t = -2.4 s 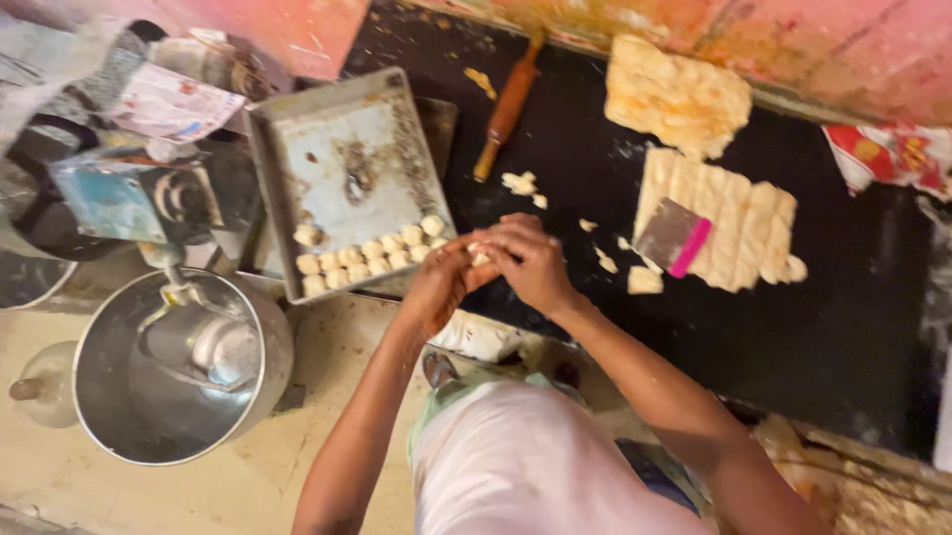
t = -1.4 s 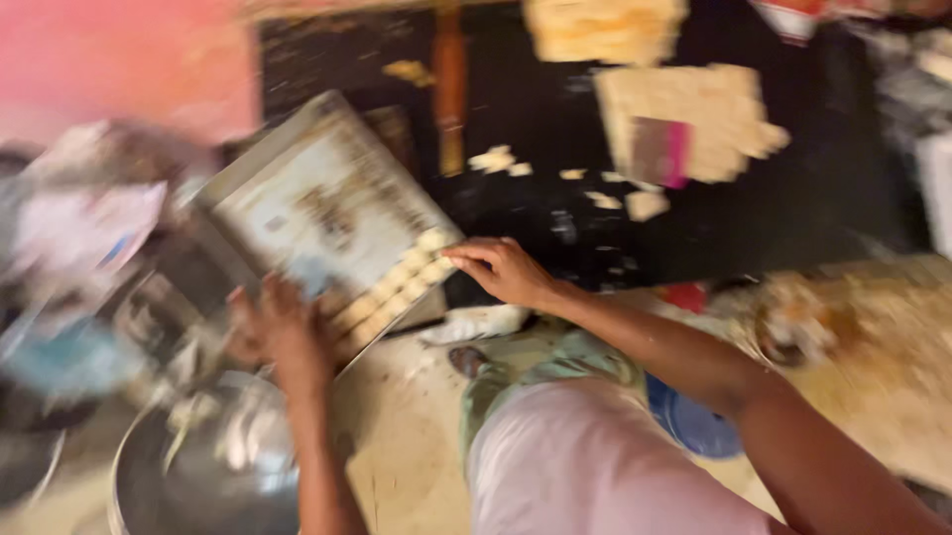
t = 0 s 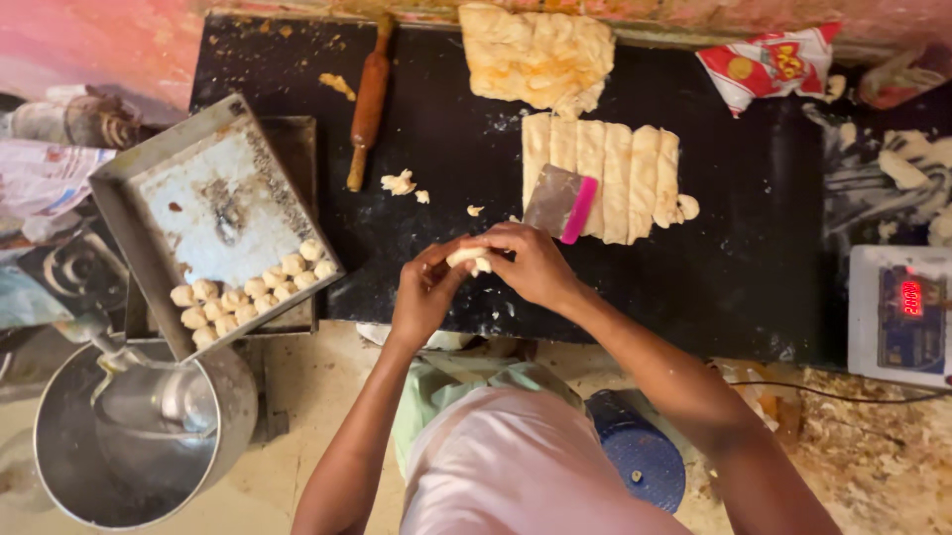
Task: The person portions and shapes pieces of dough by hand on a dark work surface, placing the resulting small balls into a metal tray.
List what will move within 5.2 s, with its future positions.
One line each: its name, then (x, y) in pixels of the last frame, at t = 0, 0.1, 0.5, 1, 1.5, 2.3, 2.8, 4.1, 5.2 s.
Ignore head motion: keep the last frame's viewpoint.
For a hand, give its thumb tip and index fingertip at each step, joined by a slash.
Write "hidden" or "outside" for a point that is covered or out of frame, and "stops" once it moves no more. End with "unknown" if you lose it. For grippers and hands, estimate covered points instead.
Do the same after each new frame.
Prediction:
small dough piece: (470, 259) (442, 241) (429, 245) (398, 234) (372, 258) (217, 305) hidden (223, 296) (223, 296)
small dough piece: hidden hidden hidden hidden hidden hidden hidden (436, 240) (403, 233)
left hand: (469, 265)/(469, 240) (449, 246)/(452, 231) (416, 271)/(430, 249) (393, 255)/(393, 237) (353, 271)/(359, 239) (81, 371)/(69, 356) (122, 336)/(103, 314) (438, 242)/(430, 236) (399, 228)/(403, 217)
right hand: (485, 258)/(467, 240) (472, 264)/(456, 247) (439, 263)/(433, 227) (435, 283)/(442, 243) (362, 285)/(354, 272) (194, 315)/(180, 296) (179, 308)/(189, 302) (463, 241)/(459, 231) (414, 249)/(407, 231)

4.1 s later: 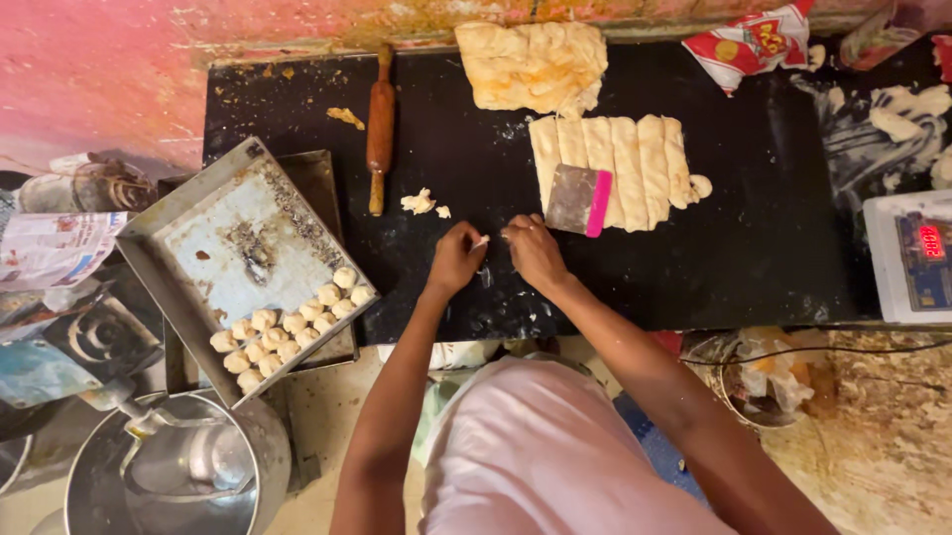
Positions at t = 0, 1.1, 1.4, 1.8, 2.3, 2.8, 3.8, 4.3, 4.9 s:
small dough piece: (480, 241) (461, 232) (392, 219) (439, 232) (450, 239) (446, 246) (434, 245) (383, 261) (280, 357)
left hand: (482, 243)/(474, 238) (452, 228)/(454, 218) (391, 225)/(380, 202) (431, 234)/(431, 216) (446, 239)/(446, 222) (439, 238)/(443, 223) (422, 253)/(423, 242) (371, 276)/(366, 255) (197, 392)/(186, 372)
right hand: (508, 237)/(503, 229) (474, 245)/(464, 228) (496, 233)/(496, 200) (506, 200)/(506, 180) (466, 243)/(459, 225) (464, 252)/(447, 221) (440, 249)/(430, 226) (390, 293)/(383, 285) (272, 369)/(248, 366)

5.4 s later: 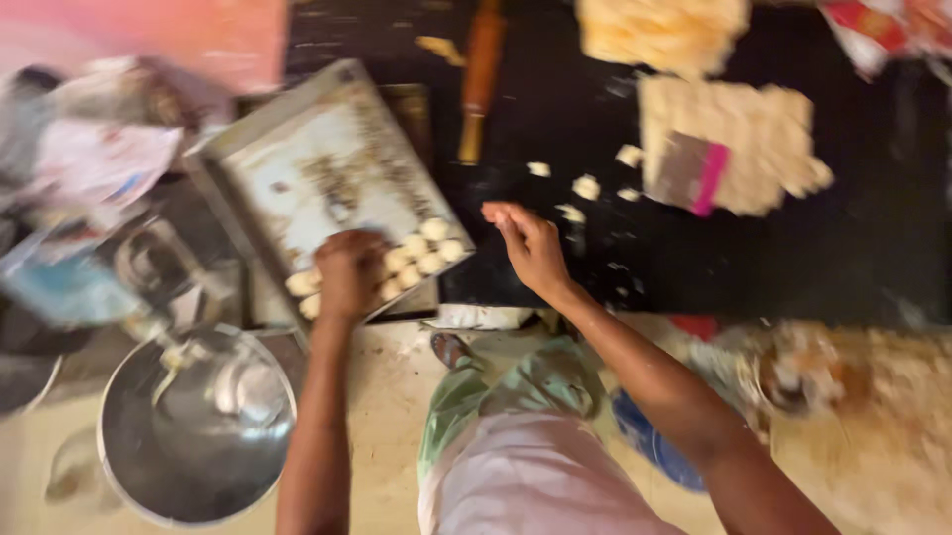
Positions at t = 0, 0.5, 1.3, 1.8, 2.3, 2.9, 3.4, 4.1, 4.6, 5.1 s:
metal dough scraper with pink handle: (690, 172) (690, 172) (690, 172) (832, 116) (865, 80) (865, 80) (865, 80) (865, 80) (782, 158) (607, 216)
long dough strip: (654, 119) (654, 119) (654, 119) (654, 119) (695, 176) (619, 222) (599, 263) (613, 250) (604, 258) (613, 253)
left hand: (377, 255)/(384, 244) (584, 233)/(576, 198) (608, 194)/(580, 160) (609, 187)/(586, 154) (610, 190)/(589, 157) (649, 221)/(621, 186) (598, 253)/(591, 230) (563, 261)/(570, 247) (568, 267)/(566, 244) (566, 269)/(563, 256)
right hand: (500, 214)/(490, 207) (631, 218)/(617, 205) (655, 176)/(655, 135) (824, 133)/(828, 105) (735, 106)/(751, 101) (705, 180)/(697, 151) (687, 271)/(695, 230) (570, 308)/(596, 260) (764, 145)/(822, 124) (597, 231)/(613, 201)

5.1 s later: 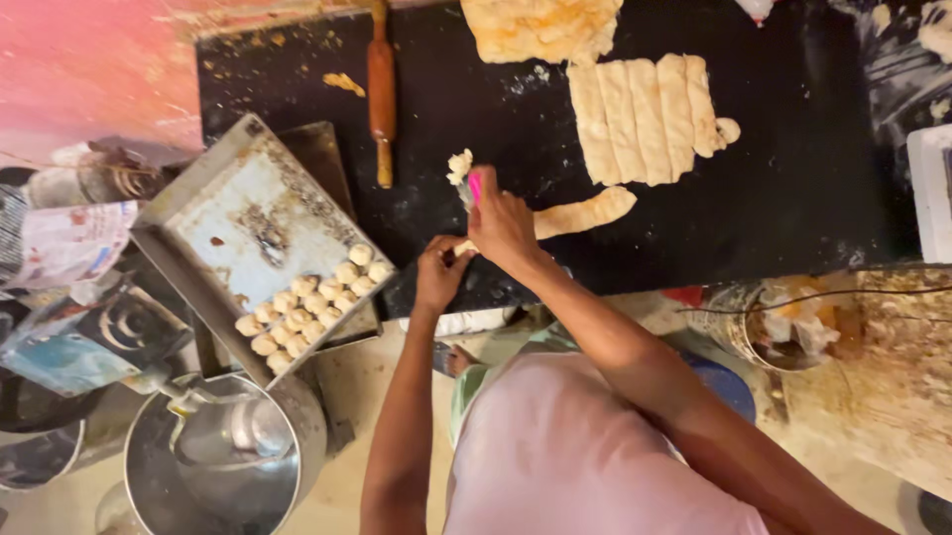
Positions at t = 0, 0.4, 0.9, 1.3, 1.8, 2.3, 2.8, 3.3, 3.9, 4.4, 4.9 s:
metal dough scraper with pink handle: (472, 190) (509, 193) (579, 165) (603, 188) (622, 130) stops
long dough strip: (550, 221) (562, 211) (549, 215) (555, 215) (597, 190) stops
small dough piece: hidden (463, 244) (474, 251) (477, 240) (536, 209) (474, 229) (444, 243) (441, 249) (285, 312) (313, 286) (337, 264)
small dough piece: hidden hidden hidden hidden hidden hidden hidden hidden (452, 265) (448, 228) (466, 240)
left hand: (473, 251)/(466, 240) (468, 253)/(465, 240) (477, 264)/(472, 250) (479, 246)/(449, 211) (536, 223)/(498, 171) (469, 238)/(477, 216) (445, 270)/(445, 244) (443, 263)/(441, 219) (260, 334)/(215, 312) (301, 271)/(301, 261) (473, 237)/(470, 221)
right hand: (478, 207)/(482, 173) (513, 194)/(527, 168) (575, 169)/(593, 141) (614, 184)/(620, 162) (554, 197)/(543, 179) (476, 228)/(465, 201) (450, 247)/(440, 225) (452, 273)/(441, 264) (308, 304)/(287, 290) (464, 198)/(458, 178) (487, 205)/(476, 183)

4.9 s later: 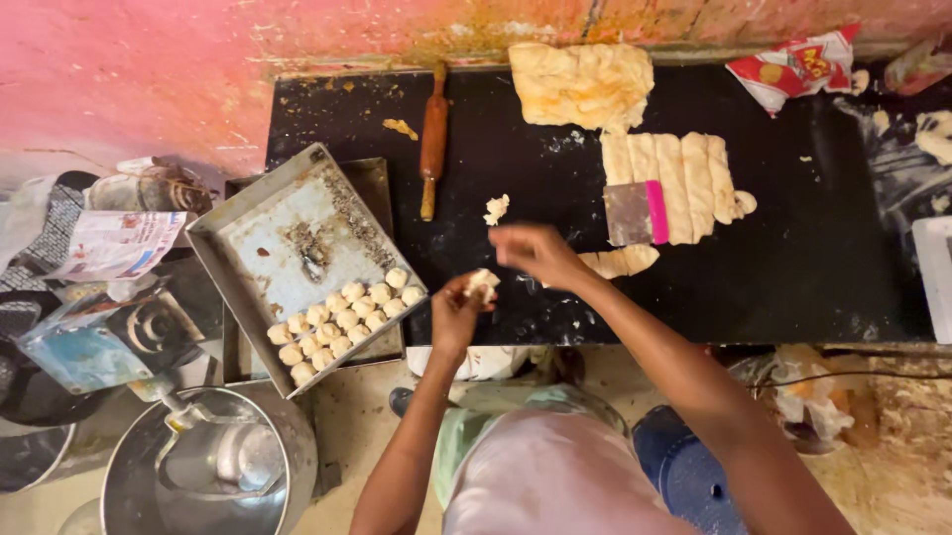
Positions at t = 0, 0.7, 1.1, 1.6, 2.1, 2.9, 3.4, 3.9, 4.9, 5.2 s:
small dough piece: (482, 285) (482, 267) (518, 267) (530, 267) (495, 272) (404, 279) (359, 282) stops
small dough piece: hidden hidden hidden hidden hidden (539, 284) (552, 271) (493, 266) (441, 270) (428, 293)
left hand: (486, 284)/(485, 268) (473, 272)/(474, 256) (512, 276)/(519, 255) (523, 271)/(520, 256) (490, 276)/(481, 254) (345, 316)/(343, 306) (425, 281)/(412, 252) (490, 270)/(501, 259) (429, 289)/(435, 256) (415, 310)/(420, 270)
right hand: (504, 255)/(496, 235) (499, 268)/(502, 231) (521, 301)/(515, 269) (546, 296)/(541, 281) (513, 279)/(501, 269) (366, 272)/(344, 253) (556, 276)/(562, 267) (509, 270)/(499, 253) (447, 298)/(432, 284) (416, 291)/(402, 266)

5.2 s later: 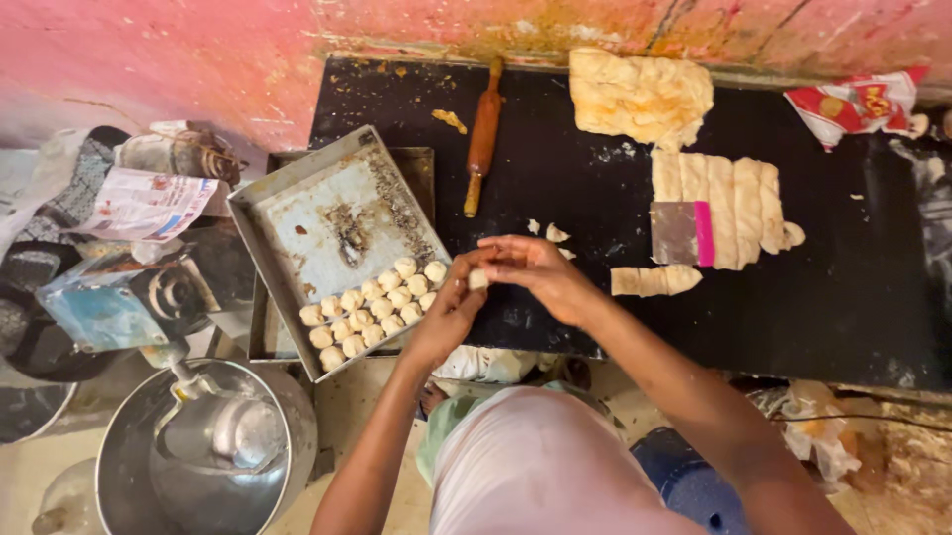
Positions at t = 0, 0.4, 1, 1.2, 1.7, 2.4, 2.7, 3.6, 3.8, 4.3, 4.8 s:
long dough strip: (654, 279) (654, 279) (654, 279) (654, 279) (654, 279) (654, 279) (654, 279) (654, 279) (654, 279) (654, 279) (667, 259)
small dough piece: (478, 278) (455, 267) (425, 252) (417, 248) stops
small dough piece: (625, 281) (625, 281) (636, 268) (614, 276) (517, 255) (542, 252) (512, 225) (295, 337) hidden hidden hidden
left hand: (482, 288)/(493, 248) (380, 263)/(349, 232) (447, 242)/(438, 216) (529, 269)/(524, 235) (515, 258)/(515, 246) (542, 267)/(556, 248) (514, 244)/(512, 227) (302, 343)/(307, 311) (126, 381)/(87, 350) (267, 317)/(266, 297) (401, 285)/(394, 262)
right hand: (490, 267)/(477, 241) (418, 257)/(401, 246) (647, 267)/(654, 248) (608, 279)/(615, 273) (543, 258)/(540, 249) (555, 257)/(545, 234) (549, 284)/(544, 271) (295, 335)/(284, 295) (223, 348)/(188, 338) (379, 283)/(379, 271) (654, 273)/(645, 258)

